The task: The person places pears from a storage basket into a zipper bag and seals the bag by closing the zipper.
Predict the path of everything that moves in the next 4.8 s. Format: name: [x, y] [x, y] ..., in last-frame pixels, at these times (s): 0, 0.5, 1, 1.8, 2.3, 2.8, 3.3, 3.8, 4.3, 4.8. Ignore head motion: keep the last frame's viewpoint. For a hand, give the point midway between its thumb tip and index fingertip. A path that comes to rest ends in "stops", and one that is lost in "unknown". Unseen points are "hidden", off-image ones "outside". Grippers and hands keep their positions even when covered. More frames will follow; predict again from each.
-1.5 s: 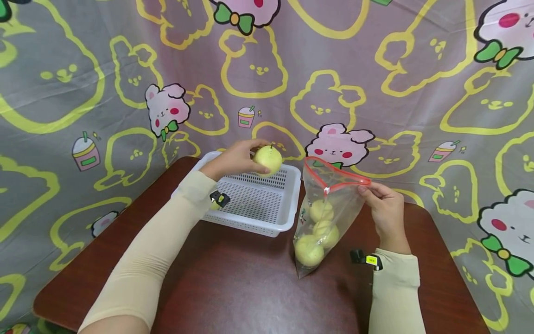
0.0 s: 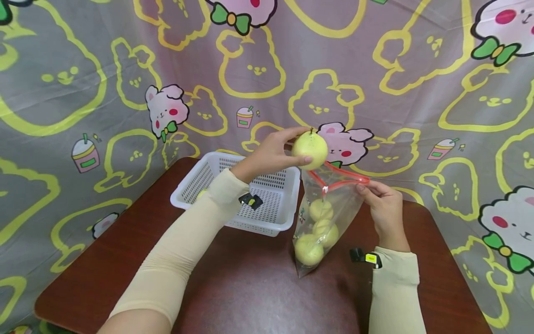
yellow pear: [310, 150] [326, 158] [327, 173] [327, 185] [326, 188] [325, 203] [323, 216] [327, 225] [328, 227] [322, 224]
left hand: [312, 144] [331, 155] [333, 170] [331, 186] [329, 185] [322, 195] [327, 212] [331, 215] [331, 214] [334, 208]

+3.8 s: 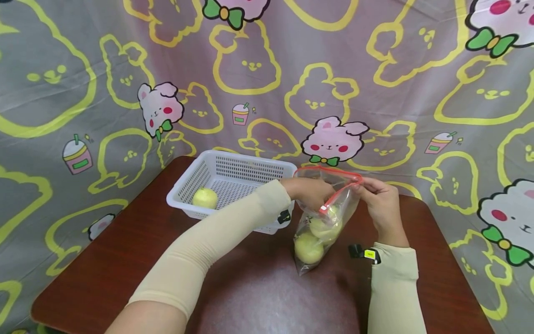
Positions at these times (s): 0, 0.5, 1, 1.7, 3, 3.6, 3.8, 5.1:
yellow pear: [325, 222] [326, 223] [320, 221] [322, 226] [307, 221] [303, 224] stops
left hand: [329, 211] [329, 210] [331, 205] [327, 204] [312, 202] [316, 196] [319, 194] [303, 172]

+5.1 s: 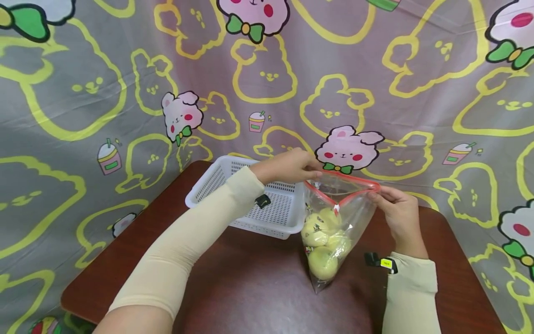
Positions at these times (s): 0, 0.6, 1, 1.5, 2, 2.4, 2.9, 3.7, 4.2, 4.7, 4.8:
left hand: [318, 179] [303, 178] [292, 180] [277, 178] [259, 181] [249, 180] [240, 183] [226, 188] stops

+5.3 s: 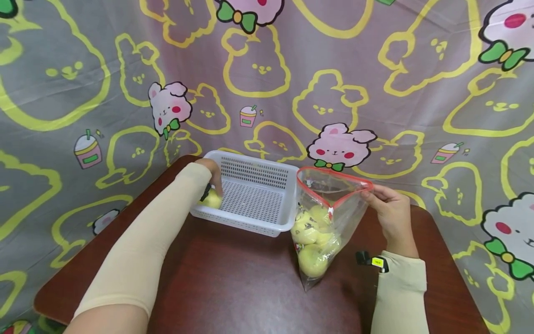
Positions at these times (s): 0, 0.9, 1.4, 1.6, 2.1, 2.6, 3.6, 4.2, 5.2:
yellow pear: [211, 199] [219, 198] [234, 189] [238, 185] [247, 175] [255, 173] [267, 169] [278, 163] [299, 162]
left hand: [217, 189] [226, 198] [241, 186] [244, 182] [251, 174] [260, 172] [274, 166] [286, 158] [306, 158]

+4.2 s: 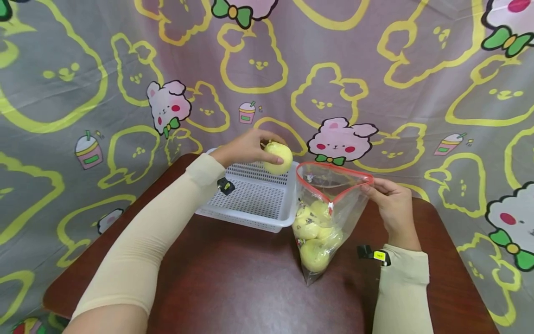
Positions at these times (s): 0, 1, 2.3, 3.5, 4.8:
yellow pear: [277, 159] [297, 157] [319, 170] [325, 183] [325, 194]
left hand: [285, 154] [305, 153] [329, 168] [335, 184] [336, 203]

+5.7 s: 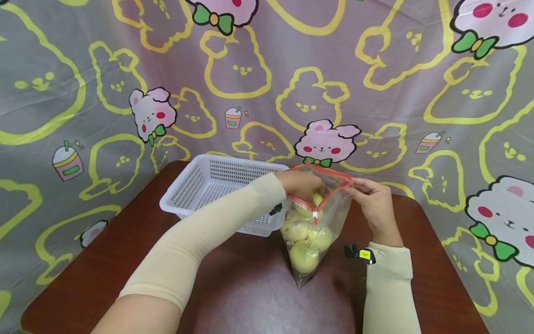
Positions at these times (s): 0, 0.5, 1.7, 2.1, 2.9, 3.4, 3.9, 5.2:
yellow pear: [310, 200] [309, 201] [309, 210] [309, 210] [309, 210] [309, 210] [315, 213] [314, 217]
clear zipper bag with red seal: [313, 221] [312, 220] [308, 221] [309, 219] [308, 218] [307, 218] [311, 221] [332, 223]
left hand: [320, 205] [320, 205] [309, 167] [301, 150] [311, 161] [311, 162] [309, 160] [293, 164]
right hand: [345, 183] [344, 183] [351, 184] [361, 189] [314, 218] [318, 212] [331, 213] [397, 200]

